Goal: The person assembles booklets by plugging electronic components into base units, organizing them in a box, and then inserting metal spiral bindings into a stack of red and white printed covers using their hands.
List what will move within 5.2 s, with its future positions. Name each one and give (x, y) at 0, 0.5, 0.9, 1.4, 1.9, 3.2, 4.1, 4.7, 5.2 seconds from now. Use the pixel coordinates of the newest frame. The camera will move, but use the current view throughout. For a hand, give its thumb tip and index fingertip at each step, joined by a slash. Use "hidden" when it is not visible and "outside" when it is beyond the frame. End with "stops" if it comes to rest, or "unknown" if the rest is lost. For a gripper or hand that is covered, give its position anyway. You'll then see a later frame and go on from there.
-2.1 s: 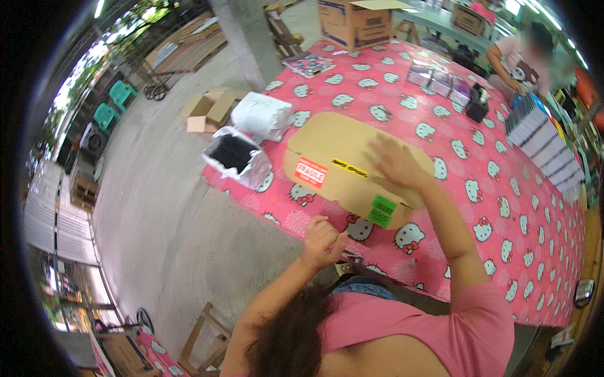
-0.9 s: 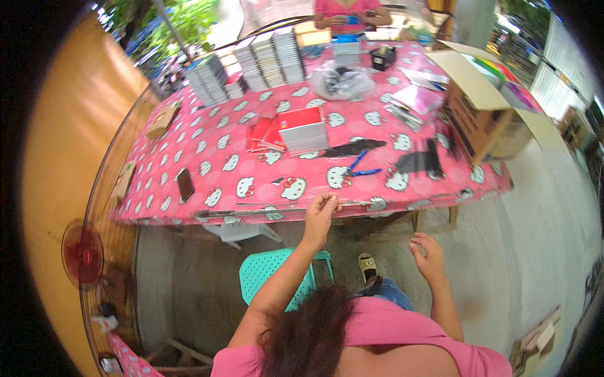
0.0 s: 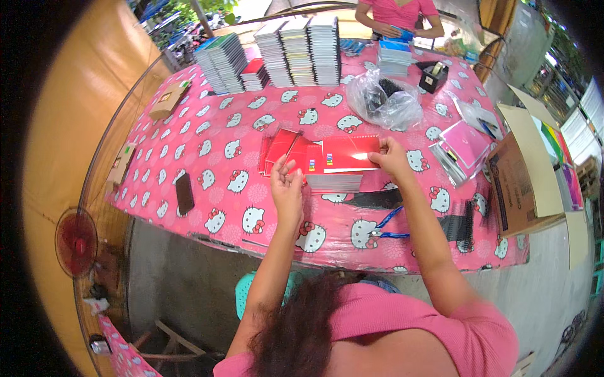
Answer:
single red notebook: (351, 153) (338, 153) (342, 148) (340, 149) (340, 151) (336, 149) (332, 150) (330, 150) (351, 141)
black spiral binding coil: hidden hidden (470, 221) (371, 156) (365, 154) (348, 149) (339, 147) (330, 145) (359, 138)
left hand: (301, 173)/(282, 157) (345, 160)/(341, 146) (353, 157)/(347, 147) (353, 158)/(348, 147) (353, 160)/(348, 150) (350, 158)/(340, 127) (334, 153)/(328, 140) (328, 152)/(325, 138) (337, 148)/(330, 140)
right hand: (366, 155)/(373, 147) (358, 178)/(363, 161) (456, 195)/(459, 184) (370, 159)/(369, 152) (359, 160)/(368, 151) (356, 163)/(360, 155) (343, 167)/(351, 149) (337, 164)/(343, 153) (391, 244)/(390, 225)

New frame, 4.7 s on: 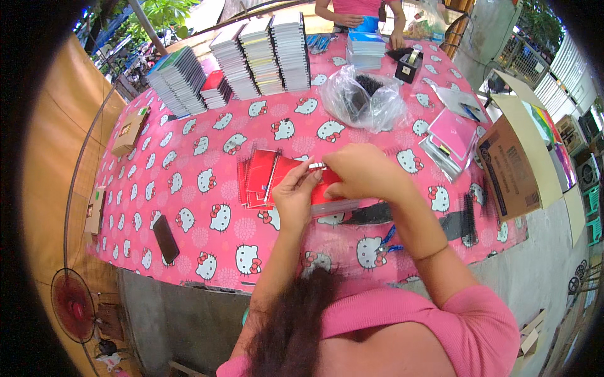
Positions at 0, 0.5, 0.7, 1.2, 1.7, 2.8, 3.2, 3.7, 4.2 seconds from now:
blue-handled cutting pliers: (389, 242) (393, 246) (396, 230) (362, 201) (377, 242) (381, 245) stops
single red notebook: (326, 177) (351, 165) (356, 160) (356, 165) (274, 171) (275, 171) (270, 179) hidden hidden
bunch of red spiral notebooks: (263, 178) (263, 178) (263, 178) (263, 178) (263, 178) (258, 172) (254, 175) (270, 135) (295, 137)
black spiral binding coil: (321, 166) (355, 155) (358, 154) (356, 162) (277, 150) hidden hidden hidden hidden
left hand: (319, 174)/(312, 158) (330, 170)/(321, 161) (345, 180)/(339, 175) (338, 184)/(337, 178) (267, 181)/(259, 188) (273, 188)/(242, 207) (264, 184)/(245, 190) (280, 168)/(237, 151) (302, 171)/(267, 139)
right hand: (332, 188)/(337, 173) (398, 254)/(394, 235) (396, 240)/(398, 220) (367, 212)/(364, 198) (375, 250)/(378, 231) (283, 171)/(280, 155) (260, 169)/(259, 166) (294, 161)/(287, 117) (307, 171)/(318, 128)

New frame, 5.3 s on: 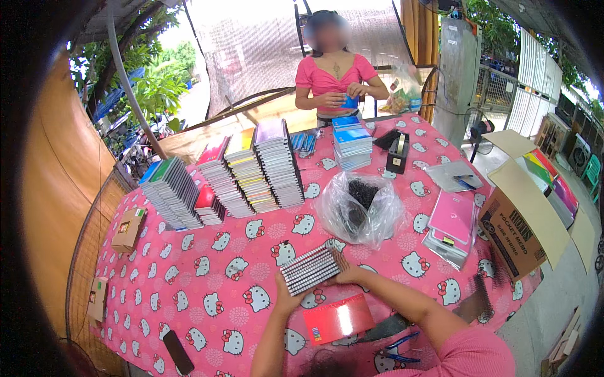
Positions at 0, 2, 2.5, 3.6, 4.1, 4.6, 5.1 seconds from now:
blue-handled cutting pliers: (398, 351) (398, 351) (398, 351) (378, 212) (355, 195) (365, 199) (366, 196)
bunch of red spiral notebooks: (311, 270) (317, 222) (303, 217) (324, 225) (322, 225) (330, 228) (335, 230)
left hand: (317, 289)/(292, 265) (289, 230)/(312, 223) (284, 225)/(303, 215) (301, 224)/(324, 220) (298, 227)/(319, 223) (305, 225)/(327, 223) (311, 227)/(331, 225)
right hand: (321, 287)/(327, 248) (382, 221)/(386, 210) (318, 209)/(316, 200) (381, 223)/(386, 210) (352, 206)/(349, 189) (364, 210)/(379, 195) (367, 208)/(375, 186)

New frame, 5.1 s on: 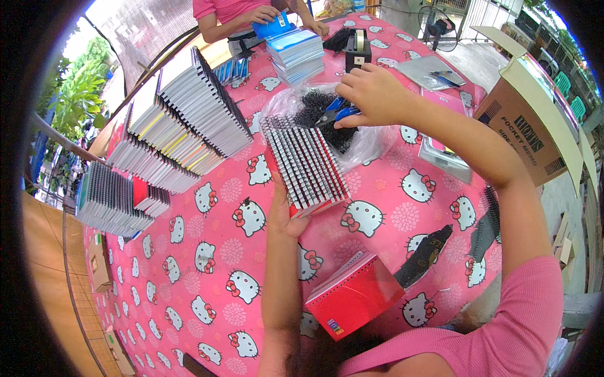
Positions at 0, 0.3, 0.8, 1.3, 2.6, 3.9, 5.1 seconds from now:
blue-handled cutting pliers: (336, 110) (337, 112) (337, 115) (337, 114) (341, 111) (350, 118) (343, 115)
bunch of red spiral notebooks: (306, 170) (306, 168) (309, 169) (313, 171) (314, 171) (325, 175) (330, 177)
left hand: (272, 174)/(298, 162) (272, 173)/(298, 161) (275, 173)/(301, 161) (279, 174)/(306, 162) (280, 174)/(307, 162) (295, 175)/(319, 166) (298, 174)/(324, 169)
right hand: (341, 127)/(345, 94) (341, 129)/(344, 94) (342, 132)/(349, 100) (341, 131)/(343, 97) (344, 128)/(351, 95) (356, 136)/(369, 106) (345, 133)/(352, 99)

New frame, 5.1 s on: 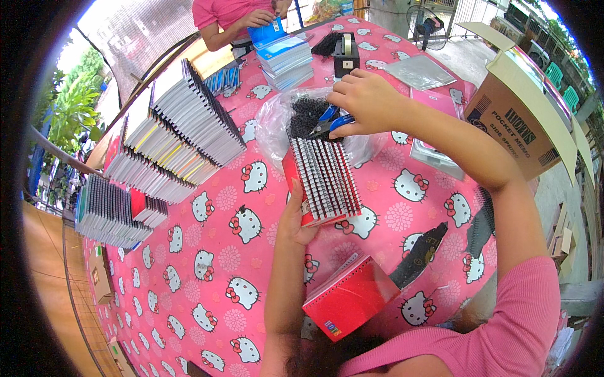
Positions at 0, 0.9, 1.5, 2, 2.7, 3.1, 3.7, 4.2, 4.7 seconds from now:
blue-handled cutting pliers: (331, 120) (332, 122) (332, 121) (333, 117) (343, 108) (347, 128) outside (466, 360) outside
bunch of red spiral notebooks: (322, 181) (324, 181) (324, 182) (324, 182) (321, 182) (246, 215) outside outside outside
left hand: (291, 179)/(316, 174) (294, 180)/(318, 172) (296, 179)/(321, 174) (302, 177)/(322, 176) (299, 178)/(316, 176) (213, 234)/(233, 209) outside outside outside
right hand: (334, 137)/(339, 104) (333, 140)/(340, 107) (332, 139)/(339, 105) (338, 134)/(340, 99) (343, 124)/(357, 102) (359, 144)/(349, 110) (388, 358)/outside (462, 342)/(486, 371) (468, 342)/outside

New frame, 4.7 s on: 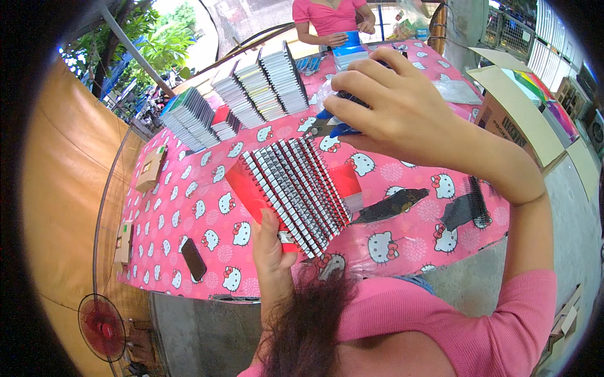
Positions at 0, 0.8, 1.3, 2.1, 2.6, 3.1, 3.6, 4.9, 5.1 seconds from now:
blue-handled cutting pliers: (335, 123) (333, 116) (328, 122) (333, 121) (333, 109) (324, 118) (340, 131) (340, 140) (335, 133)
bunch of red spiral notebooks: (290, 196) (290, 188) (292, 184) (295, 185) (297, 182) (301, 184) (307, 182) (307, 182) (312, 184)
left hand: (256, 211)/(274, 187) (256, 201)/(277, 179) (270, 198)/(283, 175) (278, 197)/(283, 174) (280, 196)/(286, 174) (277, 193)/(291, 174) (282, 188)/(298, 171) (281, 188)/(299, 172) (285, 187)/(303, 172)
right hand: (354, 135)/(339, 107) (348, 129)/(333, 99) (337, 128)/(350, 114) (342, 135)/(345, 109) (345, 126)/(331, 91) (341, 122)/(341, 100) (345, 136)/(365, 126) (328, 139)/(356, 128) (336, 144)/(350, 123)

